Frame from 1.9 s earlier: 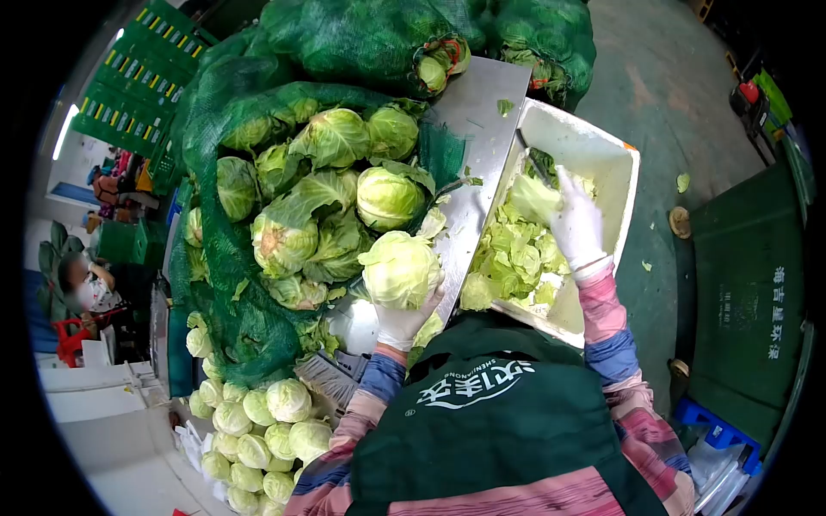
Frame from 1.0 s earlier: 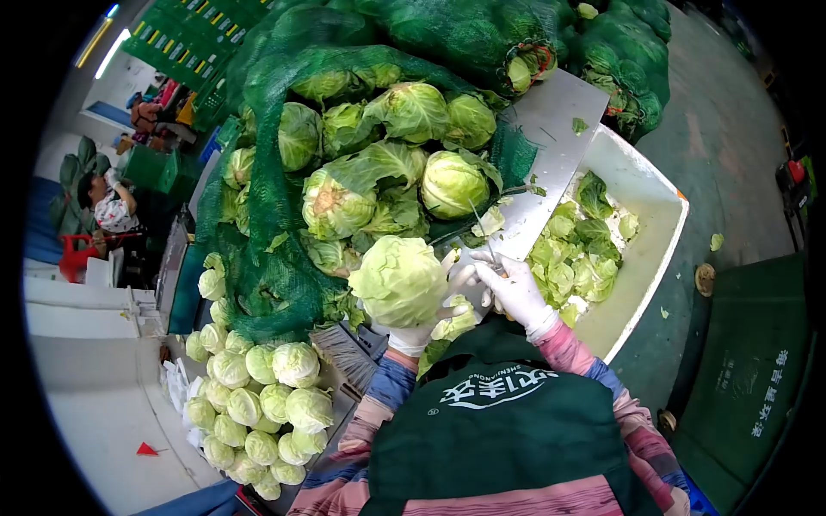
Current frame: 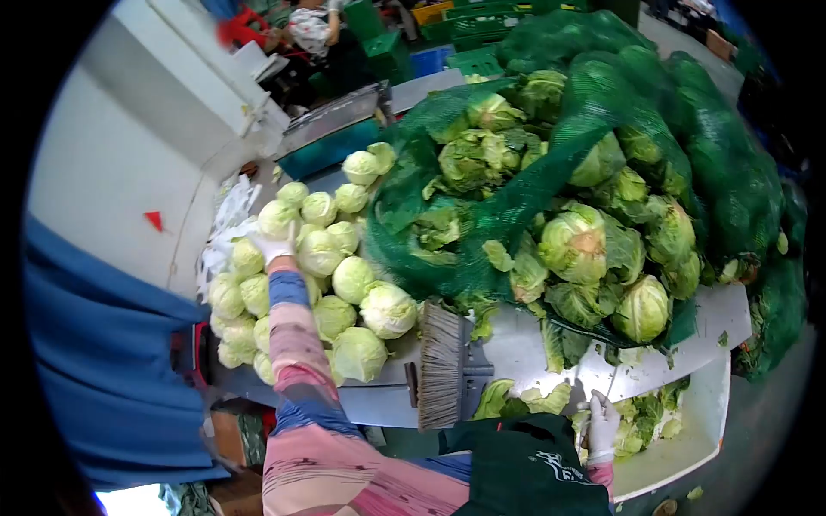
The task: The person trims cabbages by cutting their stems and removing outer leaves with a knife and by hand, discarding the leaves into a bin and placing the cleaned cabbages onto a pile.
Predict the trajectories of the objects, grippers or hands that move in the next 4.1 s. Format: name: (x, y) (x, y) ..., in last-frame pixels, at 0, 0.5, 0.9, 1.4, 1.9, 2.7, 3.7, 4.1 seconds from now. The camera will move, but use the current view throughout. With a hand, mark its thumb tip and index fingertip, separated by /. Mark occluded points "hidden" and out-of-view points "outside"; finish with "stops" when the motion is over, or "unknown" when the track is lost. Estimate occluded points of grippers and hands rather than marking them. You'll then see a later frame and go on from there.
knife: (609, 391) (587, 393) (594, 389) (619, 391) (643, 390) (678, 388) hidden hidden
pale trimmed cabbage: (277, 221) (453, 196) stops
light green cabbage: (641, 310) (641, 310) (641, 310) (647, 314) (668, 370) (681, 375) (663, 372) (633, 384)
left hand: (248, 225)/(258, 216) (501, 96)/(520, 104) (560, 135)/(545, 129) (660, 325)/(655, 281) (654, 398)/(673, 338) (667, 398)/(701, 345) (654, 400)/(683, 352) (633, 395)/(646, 350)
right hand: (594, 398)/(593, 392) (587, 398)/(589, 390) (598, 409)/(597, 403) (617, 408)/(614, 402) (673, 390)/(667, 387) (664, 408)/(669, 408) (674, 388)/(661, 387) (641, 412)/(640, 403)

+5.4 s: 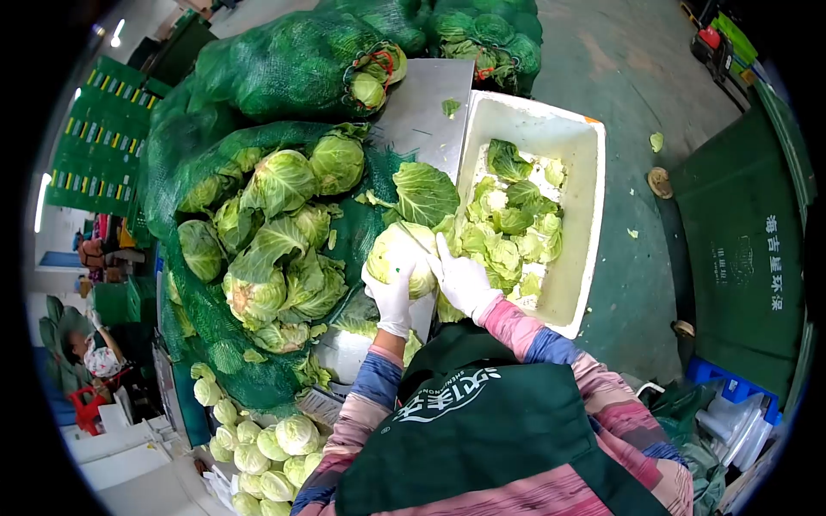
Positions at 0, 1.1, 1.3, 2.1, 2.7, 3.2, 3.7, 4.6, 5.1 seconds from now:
knife: (421, 246) (402, 249) hidden hidden hidden hidden (395, 231) (426, 213) (400, 261)
light green cabbage: (403, 259) (402, 262) (405, 268) (368, 279) (391, 281) (384, 283) (386, 271) (395, 281) (403, 263)
large dark green cabbage leaf: (423, 192) (423, 192) (423, 192) (423, 192) (423, 192) (423, 192) (423, 192) (437, 198) (407, 242)
left hand: (413, 261)/(368, 260) (399, 265)/(372, 257) (405, 276)/(374, 262) (372, 291)/(353, 278) (396, 323)/(348, 266) (400, 289)/(344, 282) (407, 283)/(350, 262) (411, 310)/(362, 275) (431, 290)/(375, 253)
right hand: (429, 262)/(442, 234) (415, 255)/(417, 219) (418, 224)/(438, 222) (406, 240)/(428, 200) (411, 243)/(426, 238) (405, 261)/(416, 225) (394, 241)/(411, 236) (430, 237)/(445, 225) (417, 272)/(412, 229)

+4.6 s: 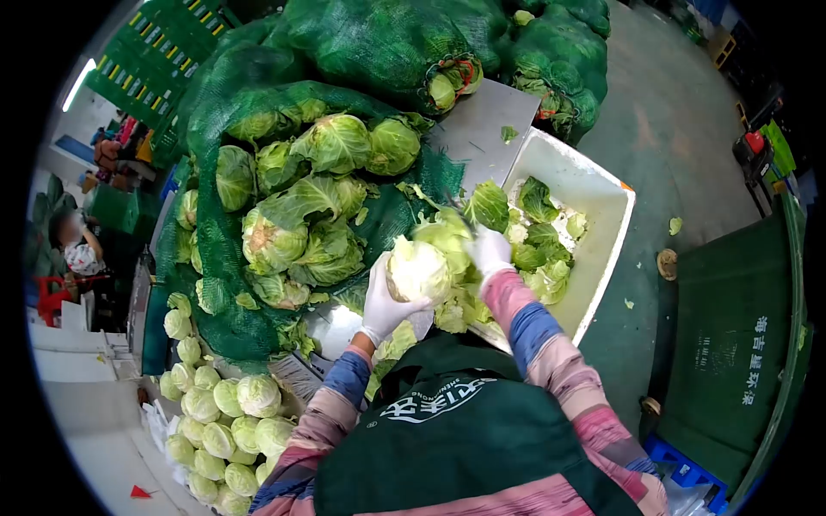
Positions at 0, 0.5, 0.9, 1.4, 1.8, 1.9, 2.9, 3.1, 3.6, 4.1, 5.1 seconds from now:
knife: (462, 219) (434, 251) (438, 245) (460, 219) (431, 229) (419, 233) (513, 248) (435, 259) (506, 261) (440, 240) (518, 204)
light green cabbage: (419, 270) (433, 255) (440, 253) (443, 267) (414, 281) (418, 275) (386, 274) (399, 272) (376, 263) (417, 260) (405, 262)
left hand: (426, 301)/(390, 254) (451, 289)/(409, 237) (457, 287)/(417, 237) (450, 301)/(420, 246) (422, 297)/(390, 259) (428, 291)/(394, 257) (349, 279)/(387, 269) (354, 274)/(399, 261) (351, 268)/(392, 254) (406, 269)/(423, 276) (414, 292)/(379, 245)
right hand: (459, 241)/(475, 236) (447, 266)/(454, 226) (449, 260)/(457, 225) (463, 227)/(474, 218) (469, 241)/(495, 215) (422, 264)/(447, 225) (498, 264)/(511, 240) (422, 298)/(435, 232) (480, 280)/(501, 231) (439, 255)/(450, 241) (511, 214)/(518, 213)

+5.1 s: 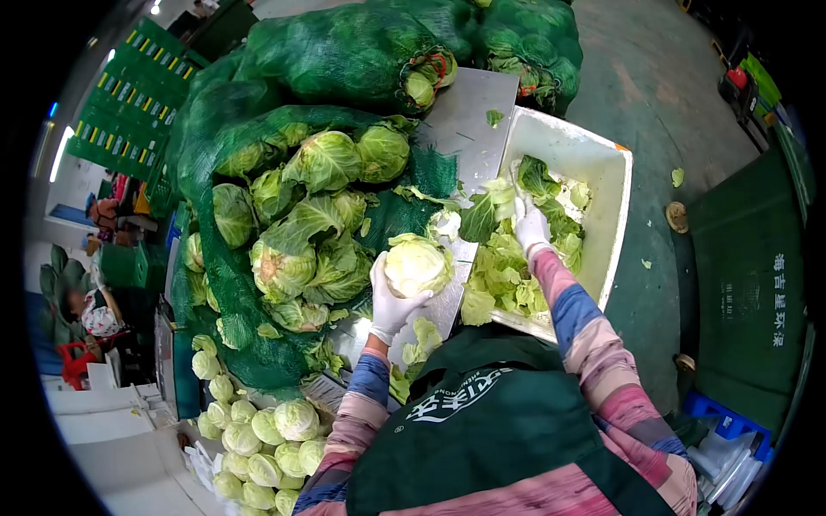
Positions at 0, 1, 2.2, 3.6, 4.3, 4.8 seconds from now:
knife: (516, 187) (472, 235) (475, 227) (463, 262) stops
light green cabbage: (416, 266) (461, 240) (449, 265) (434, 310) (434, 316) (432, 303)
left hand: (430, 294)/(387, 254) (477, 261)/(441, 211) (465, 293)/(421, 253) (437, 347)/(401, 298) (427, 331)/(406, 303) (430, 312)/(408, 284)
right hand: (511, 198)/(519, 196) (487, 248)/(502, 227) (481, 237)/(483, 229) (465, 274)/(476, 237) (457, 286)/(469, 273) (454, 291)/(452, 272)

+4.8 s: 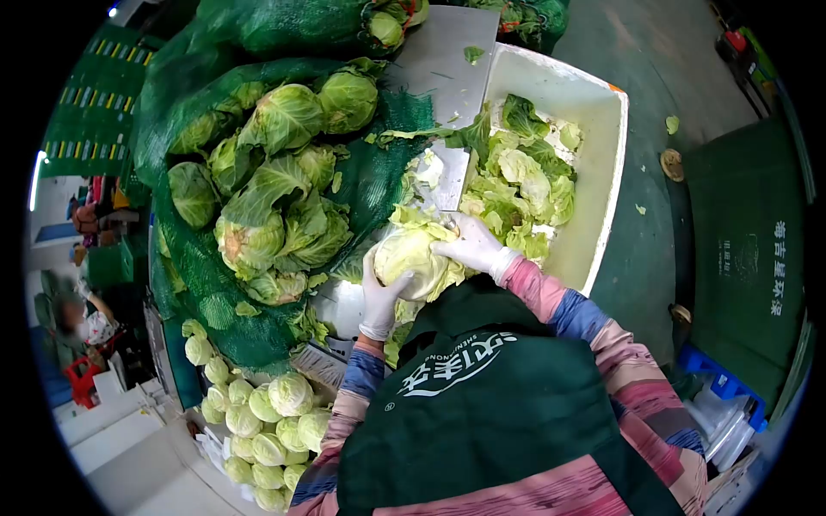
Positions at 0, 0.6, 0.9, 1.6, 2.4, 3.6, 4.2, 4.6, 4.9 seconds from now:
knife: (439, 218) (436, 192) (456, 177) (445, 184) (439, 177) (426, 194) (443, 192) (453, 191) (452, 194)
light green cabbage: (413, 262) (410, 237) (404, 247) (398, 270) (389, 259) (418, 204) (443, 221) (423, 226) (427, 241)
left hand: (410, 273)/(385, 243) (404, 257)/(378, 218) (377, 266)/(382, 233) (344, 270)/(385, 239) (384, 269)/(389, 238) (446, 231)/(399, 179) (464, 244)/(420, 197) (440, 255)/(392, 208) (439, 276)/(405, 224)
right hand: (435, 247)/(433, 225) (431, 248)/(451, 193) (467, 243)/(454, 206) (434, 245)/(441, 218) (451, 213)/(463, 204) (441, 211)/(454, 183) (486, 163)/(490, 169) (457, 203)/(473, 174) (438, 203)/(452, 188)

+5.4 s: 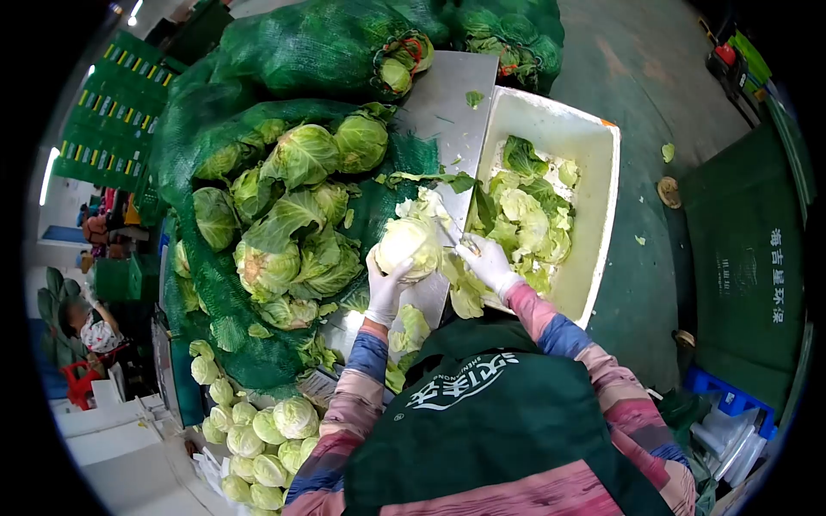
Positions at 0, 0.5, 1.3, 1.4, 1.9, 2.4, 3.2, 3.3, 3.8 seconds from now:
knife: (452, 236) (444, 240) (506, 209) (513, 206) (360, 254) (359, 261) (413, 273) (415, 277) (419, 279)
light green cabbage: (409, 249) (415, 258) (415, 271) (405, 277) (358, 301) (349, 315) (236, 402) (219, 429) hidden
left hand: (411, 267)/(388, 241) (433, 277)/(387, 250) (425, 286)/(389, 261) (397, 289)/(390, 269) (328, 312)/(357, 291) (310, 331)/(320, 326) (237, 411)/(232, 400) (216, 440)/(216, 429) (273, 279)/(231, 267)
right hand: (457, 249)/(463, 236) (441, 244)/(446, 243) (508, 216)/(516, 216) (507, 218)/(521, 210) (369, 279)/(368, 261) (366, 288)/(371, 290) (414, 293)/(419, 296) (416, 300)/(422, 303) (426, 294)/(432, 289)

